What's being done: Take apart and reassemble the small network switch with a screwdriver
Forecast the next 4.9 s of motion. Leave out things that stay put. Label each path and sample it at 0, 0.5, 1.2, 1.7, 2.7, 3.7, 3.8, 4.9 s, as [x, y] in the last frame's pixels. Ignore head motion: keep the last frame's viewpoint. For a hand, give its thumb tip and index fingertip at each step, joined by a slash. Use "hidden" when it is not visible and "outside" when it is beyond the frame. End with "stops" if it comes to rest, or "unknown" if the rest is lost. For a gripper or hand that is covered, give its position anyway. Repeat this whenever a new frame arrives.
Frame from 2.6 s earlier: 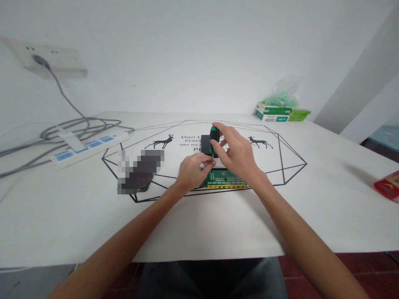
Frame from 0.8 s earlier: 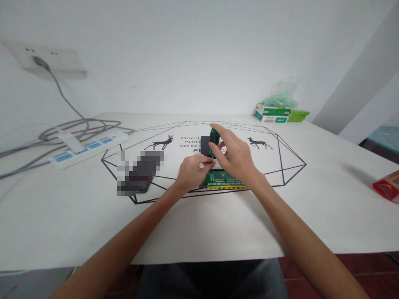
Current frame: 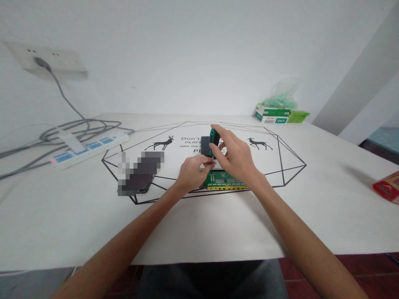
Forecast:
green and black screwdriver: [214, 141] [214, 141] [214, 142] [215, 142] [216, 143] [255, 146] [251, 152] [247, 164]
switch base with green circuit board and yellow ports: [224, 180] [224, 180] [225, 180] [225, 180] [225, 180] [226, 179] [225, 178] [213, 145]
left hand: [212, 164]/[214, 164] [211, 164]/[214, 164] [211, 165]/[216, 165] [210, 165]/[216, 167] [210, 164]/[216, 167] [221, 192]/[222, 170] [220, 189]/[220, 168] [208, 142]/[209, 147]
right hand: [214, 145]/[210, 127] [215, 145]/[211, 128] [214, 145]/[211, 127] [213, 144]/[211, 128] [212, 142]/[213, 129] [248, 138]/[251, 132] [244, 147]/[247, 142] [224, 147]/[227, 153]

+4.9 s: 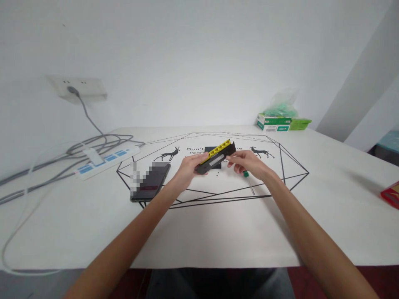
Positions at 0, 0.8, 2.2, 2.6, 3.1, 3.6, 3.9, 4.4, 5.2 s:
switch base with green circuit board and yellow ports: [215, 156] [237, 140] [220, 152] [213, 165] [212, 168] stops
black metal switch cover: [213, 164] [213, 164] [196, 157] [198, 169] [201, 174] stops
left hand: [210, 154]/[211, 158] [213, 141]/[205, 148] [193, 148]/[198, 150] [202, 158]/[206, 161] [207, 160]/[207, 163] [207, 159]/[209, 162] [207, 160]/[210, 163] [214, 166]/[214, 164] [211, 163]/[212, 161]
right hand: [225, 158]/[228, 163] [242, 135]/[245, 150] [226, 142]/[233, 159] [216, 153]/[228, 166] [215, 157]/[225, 168] [216, 157]/[225, 169] [216, 158]/[225, 169] [216, 158]/[226, 169] [215, 160]/[228, 173]

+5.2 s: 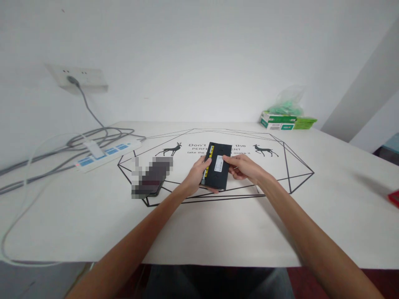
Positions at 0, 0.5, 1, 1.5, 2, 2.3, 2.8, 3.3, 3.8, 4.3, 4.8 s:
green and black screwdriver: hidden hidden hidden hidden hidden [249, 165] [250, 172] [248, 163] [245, 149] [242, 152] [242, 152]
switch base with green circuit board and yellow ports: [218, 166] [217, 164] [216, 166] [216, 165] [215, 160] [215, 157] [203, 161] [204, 173] [203, 183] stops
black metal switch cover: [207, 173] [209, 168] [212, 167] [212, 166] [213, 161] [217, 157] [208, 163] [207, 176] [208, 186] stops
left hand: [216, 159]/[216, 157] [215, 157]/[214, 152] [215, 158]/[216, 154] [217, 162]/[210, 151] [220, 165]/[209, 146] [221, 168]/[209, 142] [207, 170]/[202, 149] [202, 184]/[210, 162] [203, 193]/[213, 177] [210, 196]/[213, 178] [211, 194]/[214, 176]
right hand: [220, 156]/[234, 170] [220, 155]/[232, 170] [219, 156]/[229, 174] [217, 158]/[228, 177] [219, 154]/[224, 162] [217, 153]/[226, 161] [234, 150]/[241, 159] [244, 153]/[249, 158] [248, 139]/[251, 147] [244, 142]/[247, 149] [243, 142]/[247, 149]

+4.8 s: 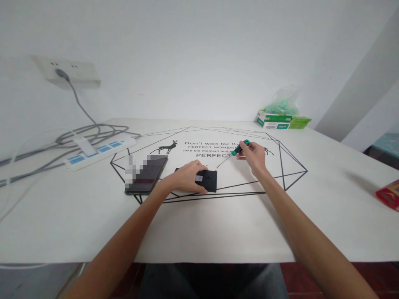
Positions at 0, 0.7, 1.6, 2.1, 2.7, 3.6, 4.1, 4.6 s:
green and black screwdriver: [238, 150] [235, 147] [232, 147] [231, 147] [245, 141] stops
switch base with green circuit board and yellow ports: [199, 180] [200, 182] [200, 182] [200, 182] [199, 180] [199, 164] stops
black metal switch cover: [203, 184] [202, 186] [202, 186] [202, 186] [203, 185] [207, 162] stops
tiny dark screw: [218, 167] [209, 164] [207, 164] [207, 165] hidden hidden [214, 152] [214, 152]
left hand: [206, 192]/[209, 174] [211, 167]/[207, 169] [206, 165]/[206, 168] [207, 165]/[207, 170] [212, 187]/[212, 169] [213, 170]/[212, 151] stops
right hand: [239, 141]/[243, 148] [239, 135]/[242, 145] [235, 136]/[238, 144] [235, 136]/[238, 144] [252, 129]/[253, 140] [253, 127]/[254, 138] [251, 128]/[252, 139] [250, 128]/[252, 138]

